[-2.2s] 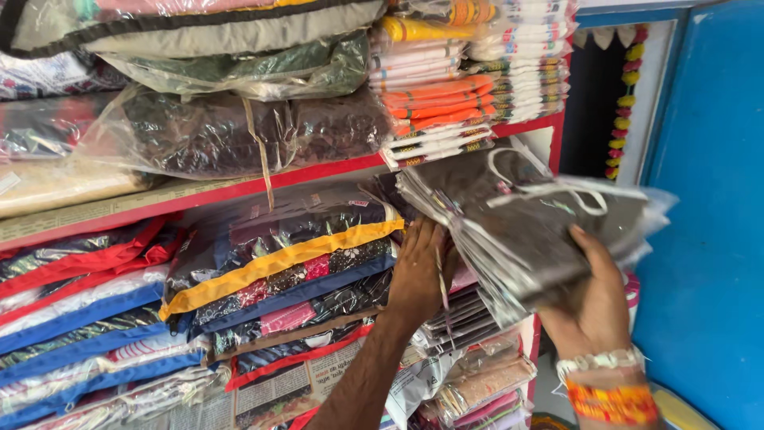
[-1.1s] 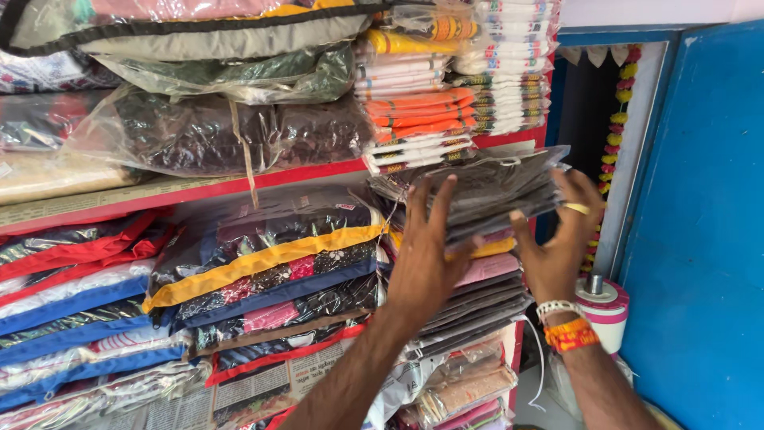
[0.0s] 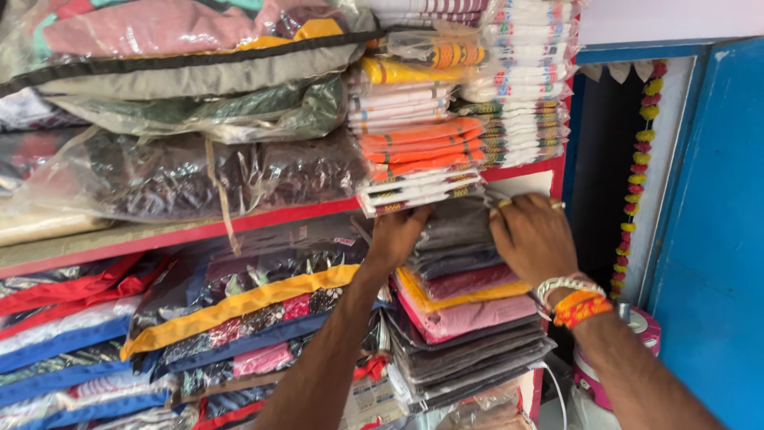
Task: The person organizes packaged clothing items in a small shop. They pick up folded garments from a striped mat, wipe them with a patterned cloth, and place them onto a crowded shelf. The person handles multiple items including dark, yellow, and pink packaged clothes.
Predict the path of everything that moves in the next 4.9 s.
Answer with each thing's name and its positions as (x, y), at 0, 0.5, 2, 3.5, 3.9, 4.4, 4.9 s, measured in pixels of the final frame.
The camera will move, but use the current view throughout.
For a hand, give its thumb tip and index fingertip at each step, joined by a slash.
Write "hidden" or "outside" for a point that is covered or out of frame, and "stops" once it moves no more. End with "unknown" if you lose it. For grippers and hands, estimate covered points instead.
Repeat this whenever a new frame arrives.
bundle of dark grey packaged clothes: (454, 227) (433, 229) (437, 235) (440, 216) stops
left hand: (426, 202)/(422, 197) (404, 161)/(398, 159) (445, 210)/(424, 195) (430, 294)/(388, 260) (416, 320)/(388, 280) (418, 333)/(379, 294) (408, 334)/(373, 295)
right hand: (493, 214)/(500, 217) (488, 229)/(488, 211) (488, 241)/(481, 231) (441, 284)/(473, 248) unknown

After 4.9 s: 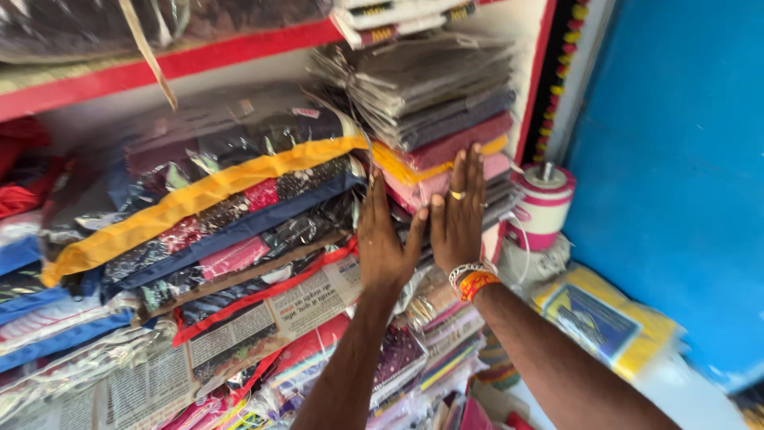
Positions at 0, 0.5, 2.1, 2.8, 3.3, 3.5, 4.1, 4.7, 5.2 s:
right hand: (437, 195)/(465, 153) (427, 200)/(452, 158) (446, 420)/(475, 385) outside outside outside outside outside outside

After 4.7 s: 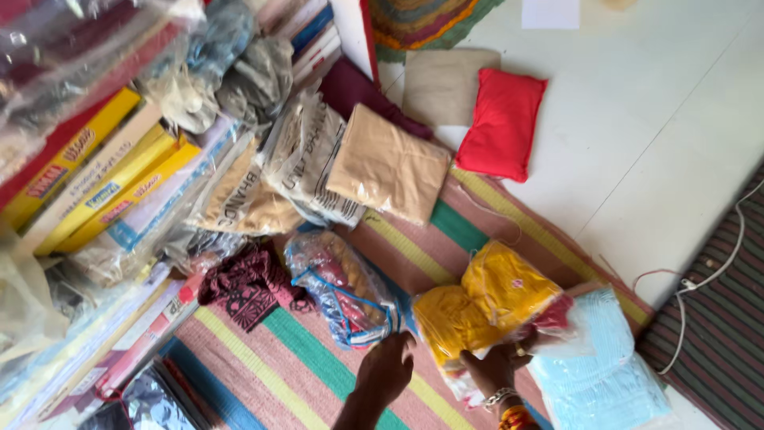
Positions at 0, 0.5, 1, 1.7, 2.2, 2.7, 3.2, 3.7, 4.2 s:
stack of pink and mixed packaged clothes: (513, 334) (491, 363) (495, 371) (477, 395) (467, 400) stops
yellow packaged garment: (483, 301) (466, 319) (473, 331) (460, 354) (448, 350) (452, 341) (421, 329) (364, 384) (355, 368)
thin white string: (483, 299) (466, 291) (467, 322) (447, 337) (374, 323) (443, 308) (493, 281) (480, 329) (470, 380)
left hand: (413, 357)/(411, 344) (468, 343)/(465, 318) (459, 348)/(456, 341) (439, 382)/(432, 374) (313, 324)/(316, 315) (417, 402)/(404, 343) (407, 343)/(411, 341) (376, 419)/(363, 363) outside
right hand: (462, 349)/(501, 337) (441, 389)/(511, 356) (450, 399)/(471, 383) (449, 389)/(510, 365) (459, 377)/(500, 348) (481, 365)/(489, 364) (563, 365)/(545, 357) (570, 361)/(559, 355) outside/(535, 393)

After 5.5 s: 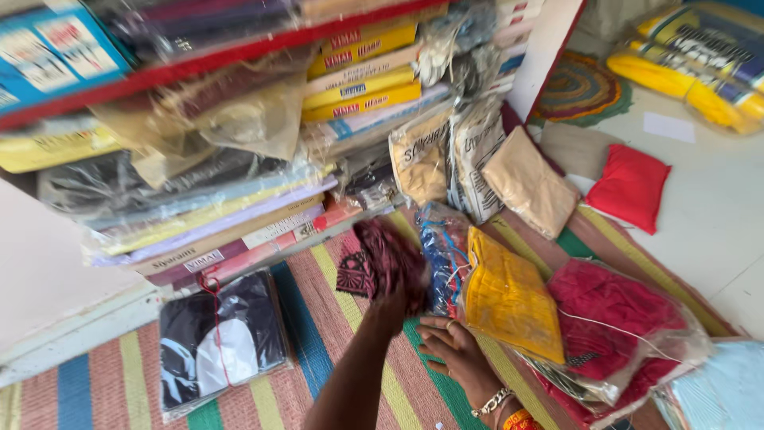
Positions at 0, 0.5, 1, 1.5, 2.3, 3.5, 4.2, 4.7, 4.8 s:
yellow packaged garment: (511, 296) (511, 296) (511, 296) (511, 296) (511, 296) (511, 296) (511, 296) (541, 280) (617, 284)
pink and black patterned cloth: (380, 263) (409, 321) outside outside outside outside (524, 387) (528, 347) (542, 362)
left hand: (404, 306)/(403, 275) (415, 251)/(418, 250) (463, 273)/(520, 253) outside/(543, 334) (527, 403)/(414, 285) outside/(567, 340) (506, 329)/(484, 335) (535, 303)/(510, 280) (581, 313)/(563, 282)
right hand: (429, 336)/(426, 323) (461, 332)/(484, 288) outside outside outside/(619, 371) outside outside outside outside

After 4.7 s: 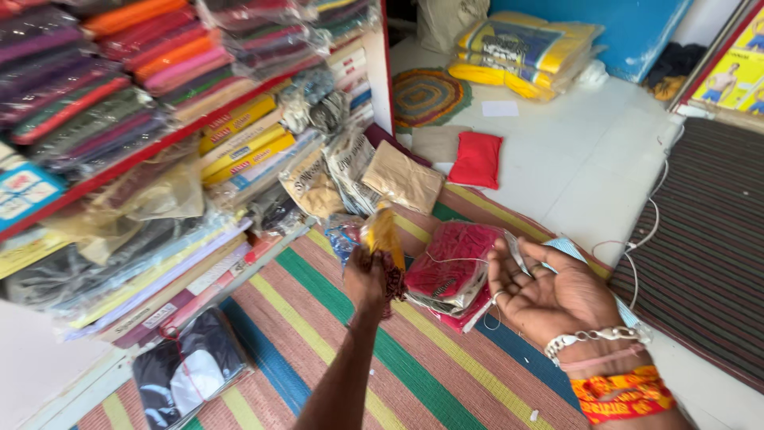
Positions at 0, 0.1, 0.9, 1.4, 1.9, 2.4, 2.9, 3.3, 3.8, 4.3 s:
yellow packaged garment: (382, 239) (395, 225) (482, 279) (361, 305) (341, 314) (344, 326) (337, 401) (364, 374) (336, 338) (334, 389)
pink and black patterned cloth: (392, 284) (378, 283) (280, 291) (382, 299) (366, 308) (330, 287) (300, 310) (372, 305) (366, 320) (330, 337)
left hand: (379, 253)/(366, 245) (379, 244)/(370, 231) (174, 246)/(222, 219) (412, 345)/(410, 271) (389, 290)/(348, 231) (351, 256)/(310, 208) (279, 220)/(267, 212) (392, 290)/(374, 259) (389, 304)/(345, 251) (283, 224)/(307, 225)
right hand: (530, 243)/(519, 242) (514, 238)/(504, 242) (544, 235)/(506, 218) (455, 263)/(422, 240) (418, 276)/(381, 255) (408, 281)/(373, 268) (401, 305)/(381, 272) (392, 307)/(387, 280) (402, 288)/(390, 260) (410, 269)/(380, 252)

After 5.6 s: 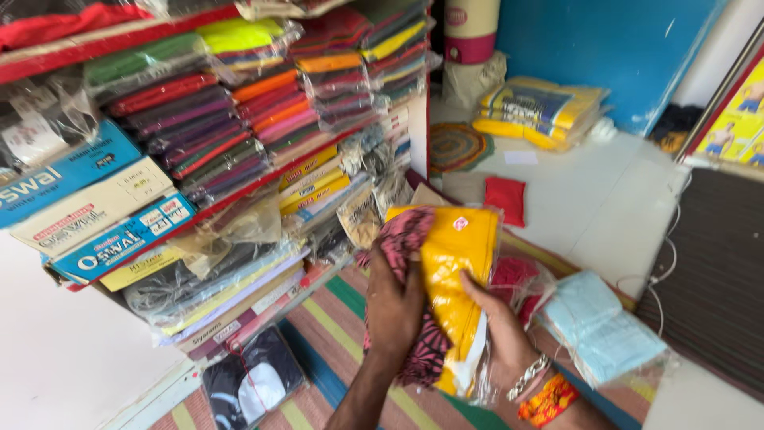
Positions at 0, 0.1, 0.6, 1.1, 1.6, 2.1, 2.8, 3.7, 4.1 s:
yellow packaged garment: (448, 293) (448, 288) (449, 298) (443, 290) (443, 288) (484, 274) (498, 293) (431, 332) (433, 336)
pink and black patterned cloth: (412, 293) (408, 300) (407, 287) (431, 286) (398, 309) (412, 313) (451, 302) (456, 299) (440, 313)
left hand: (418, 260)/(387, 243) (415, 255)/(383, 240) (407, 258)/(372, 240) (440, 280)/(405, 243) (381, 242)/(368, 232) (429, 281)/(409, 256) (436, 271)/(444, 257) (470, 291)/(434, 264) (444, 281)/(418, 258)
right hand: (464, 273)/(438, 275) (463, 276)/(436, 274) (469, 280)/(439, 280) (477, 277)/(448, 272) (485, 290)/(461, 282) (512, 264)/(500, 257) (513, 264)/(484, 262) (470, 295)/(435, 294) (459, 300)/(430, 294)

